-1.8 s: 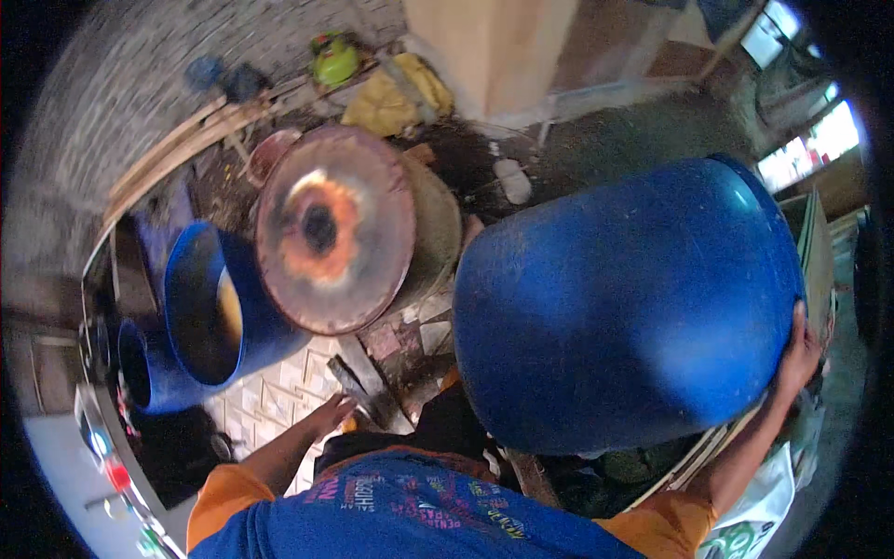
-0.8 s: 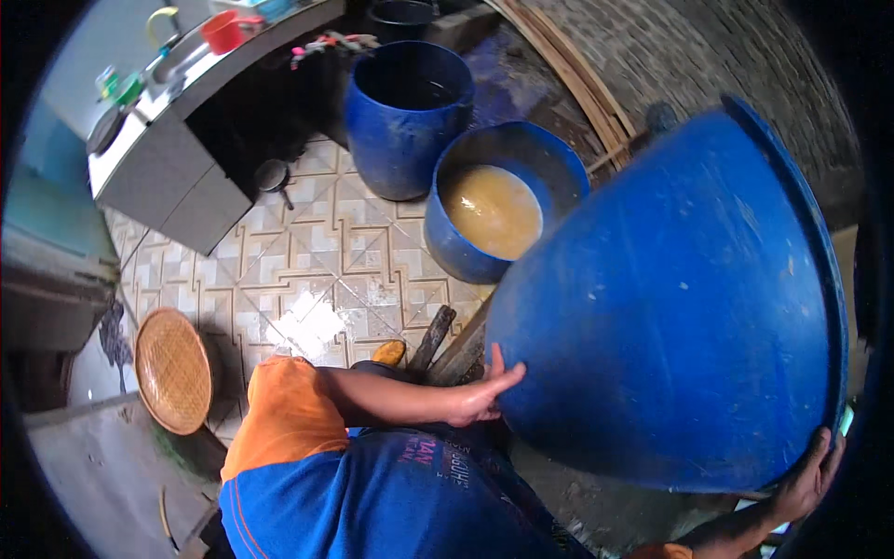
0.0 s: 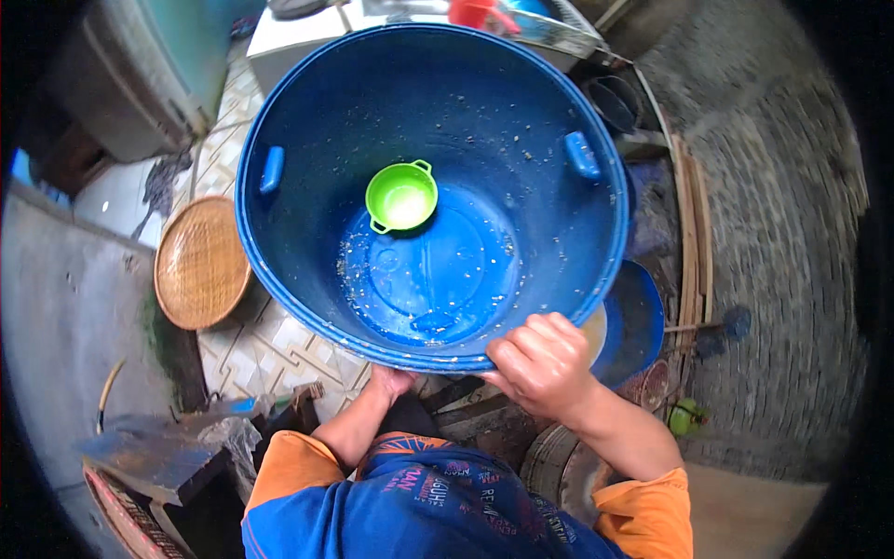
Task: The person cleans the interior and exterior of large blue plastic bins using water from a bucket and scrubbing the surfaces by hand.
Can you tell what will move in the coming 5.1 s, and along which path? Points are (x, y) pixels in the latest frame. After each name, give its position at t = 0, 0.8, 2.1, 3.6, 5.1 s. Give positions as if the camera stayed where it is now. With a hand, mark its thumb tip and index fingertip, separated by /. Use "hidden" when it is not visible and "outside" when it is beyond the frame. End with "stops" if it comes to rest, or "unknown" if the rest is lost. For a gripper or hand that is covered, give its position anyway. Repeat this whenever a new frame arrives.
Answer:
large blue plastic bin: (430, 203) (422, 210) (410, 214) (403, 202) (403, 202)
left hand: (386, 331)/(409, 327) (374, 328)/(391, 327) (336, 265)/(296, 267) (405, 270)/(374, 274) (440, 192)/(408, 183)
right hand: (481, 369)/(503, 357) (460, 275)/(461, 264) (497, 250)/(506, 244) (613, 199)/(611, 197) (666, 125)/(672, 123)

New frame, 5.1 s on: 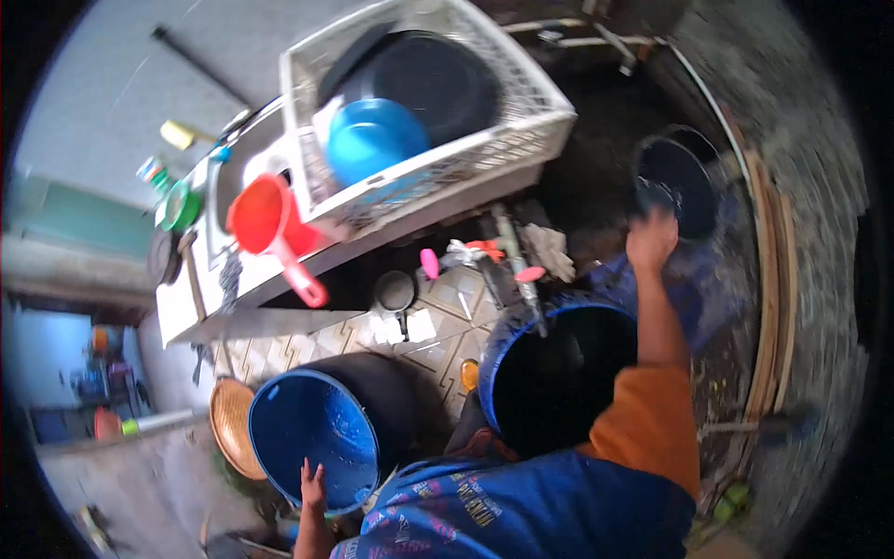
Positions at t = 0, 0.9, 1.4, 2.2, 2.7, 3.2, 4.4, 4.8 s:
red plastic water dipper: (268, 219) (496, 276) (585, 183) (567, 186) (582, 279) (319, 482) (276, 453) (274, 405)
left hand: (327, 465)/(312, 453) (339, 473)/(330, 468) (322, 483)/(318, 469) (323, 476)/(316, 470) (350, 464)/(336, 458) (352, 511)/(336, 507) unknown
right hand: (641, 222)/(655, 208) (533, 411)/(507, 385) (583, 218)/(586, 218) (586, 204)/(581, 208) (649, 345)/(640, 335) (338, 467)/(341, 470) (294, 456)/(293, 447) (317, 423)/(316, 418)

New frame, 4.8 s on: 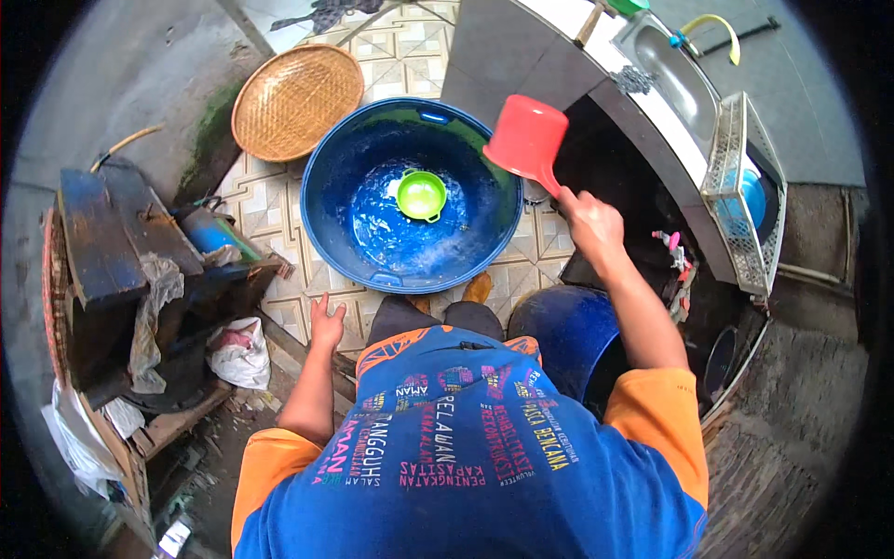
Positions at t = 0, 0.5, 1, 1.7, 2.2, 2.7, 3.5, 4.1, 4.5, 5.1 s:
red plastic water dipper: (527, 138) (670, 341) (722, 316) (675, 310) (712, 309) (670, 298) (426, 230) (436, 219) (539, 180) (663, 374)
left hand: (343, 305)/(325, 292) (384, 252)/(371, 230) (383, 236)/(365, 215) (371, 236)/(361, 212) (408, 239)/(393, 212) (385, 237)/(371, 213) (354, 273)/(349, 255) (388, 269)/(383, 259) (372, 263)/(367, 248) (381, 248)/(375, 234)
right hand: (573, 208)/(572, 203) (637, 388)/(642, 381) (701, 323)/(702, 324) (663, 297)/(664, 296) (712, 330)/(711, 325) (675, 356)/(670, 349) (460, 262)/(464, 255) (483, 253)/(483, 250) (551, 268)/(556, 254) (628, 383)/(630, 385)

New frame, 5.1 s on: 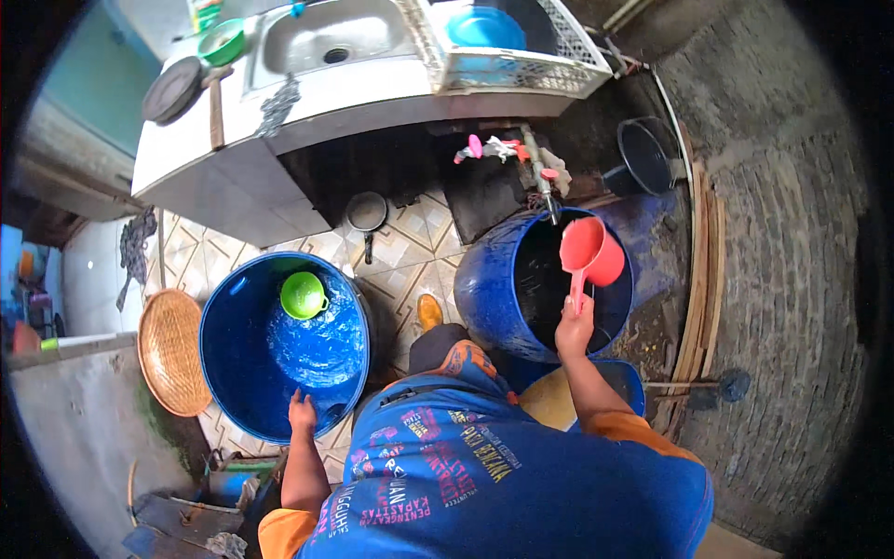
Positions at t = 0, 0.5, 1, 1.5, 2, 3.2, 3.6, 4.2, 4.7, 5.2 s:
large blue plastic bin: (286, 348) (286, 348) (286, 348) (286, 348) (286, 348) (315, 317) (280, 349) (277, 359) (284, 349) (281, 349)
red plastic water dipper: (591, 253) (536, 290) (563, 275) (300, 357) (294, 380) (575, 265) (573, 301) (540, 261) (531, 286) (558, 283)
left hand: (309, 395)/(299, 389) (315, 394)/(303, 389) (319, 409)/(309, 405) (283, 389)/(278, 387) (332, 379)/(337, 373) (280, 413)/(278, 416) (237, 409)/(236, 420) (230, 407)/(227, 414) (230, 401)/(227, 406) (230, 392)/(225, 403)
right hand: (567, 297)/(572, 294) (534, 299)/(536, 299) (599, 315)/(593, 311) (368, 376)/(368, 362) (341, 398)/(337, 385) (568, 308)/(577, 296) (573, 309)/(581, 312) (557, 277)/(555, 283) (531, 286)/(528, 290) (607, 322)/(601, 318)

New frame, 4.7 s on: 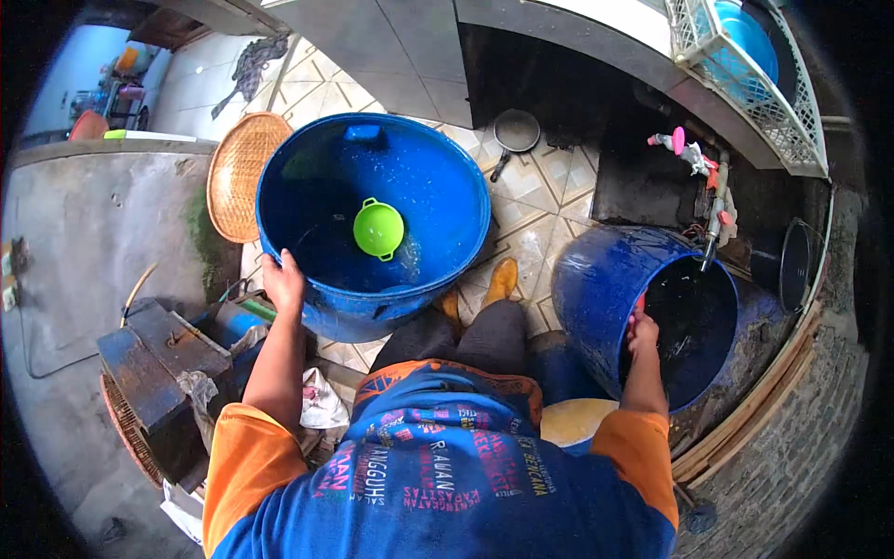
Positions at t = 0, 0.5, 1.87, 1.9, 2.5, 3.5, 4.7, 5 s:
large blue plastic bin: (373, 224) (359, 226) (330, 245) (331, 245) (342, 236) (359, 229) (336, 259) (330, 226)
red plastic water dipper: (638, 307) (684, 341) (335, 209) (334, 216) (446, 107) outside stops
left hand: (285, 252)/(279, 254) (290, 243)/(279, 251) (301, 239)/(287, 242) (299, 241)/(286, 243) (305, 241)/(290, 242) (284, 264)/(274, 260) (220, 353)/(207, 340) (248, 310)/(235, 299)
right hand: (639, 307)/(633, 308) (693, 408)/(690, 399) (389, 247)/(397, 237) (393, 250)/(402, 239) (495, 221)/(506, 191) (720, 74)/(666, 49) (405, 235)/(410, 230) (402, 237)/(405, 232)

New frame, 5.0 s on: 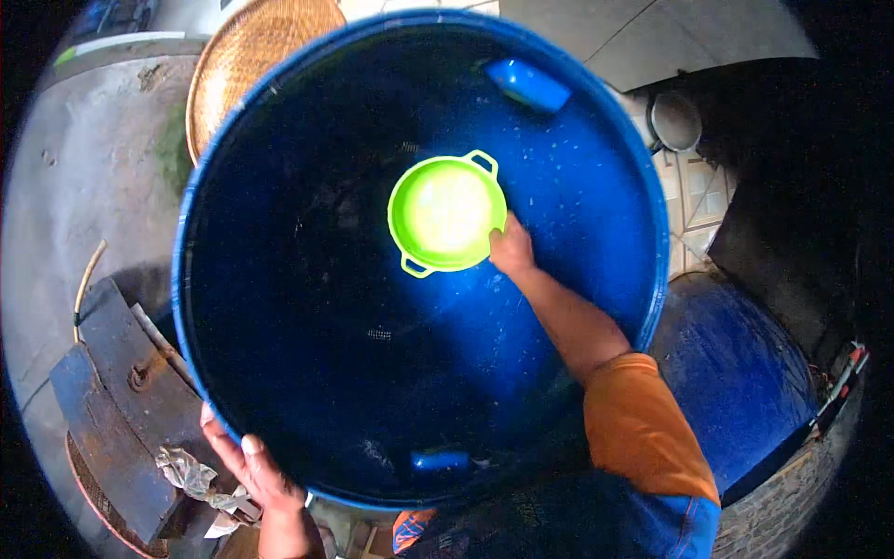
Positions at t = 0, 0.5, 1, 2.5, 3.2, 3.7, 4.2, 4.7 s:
large blue plastic bin: (419, 261) (447, 268) (414, 256) (453, 260) (529, 253) (548, 277) (656, 344) (589, 299)
small green colander: (447, 214) (726, 227) (650, 240) hidden hidden (663, 244) stops
left hand: (244, 441)/(212, 398) (234, 417)/(211, 378) (197, 448)/(167, 420) (266, 320)/(264, 305) (296, 256)/(326, 255) (281, 262)/(314, 261) unknown
right hand: (496, 228)/(499, 219) (713, 274)/(715, 261) (640, 256)/(638, 253) (500, 479)/(522, 393) (570, 470)/(600, 475) (616, 443)/(633, 421) (673, 421)/(675, 406) (696, 408)/(696, 393)

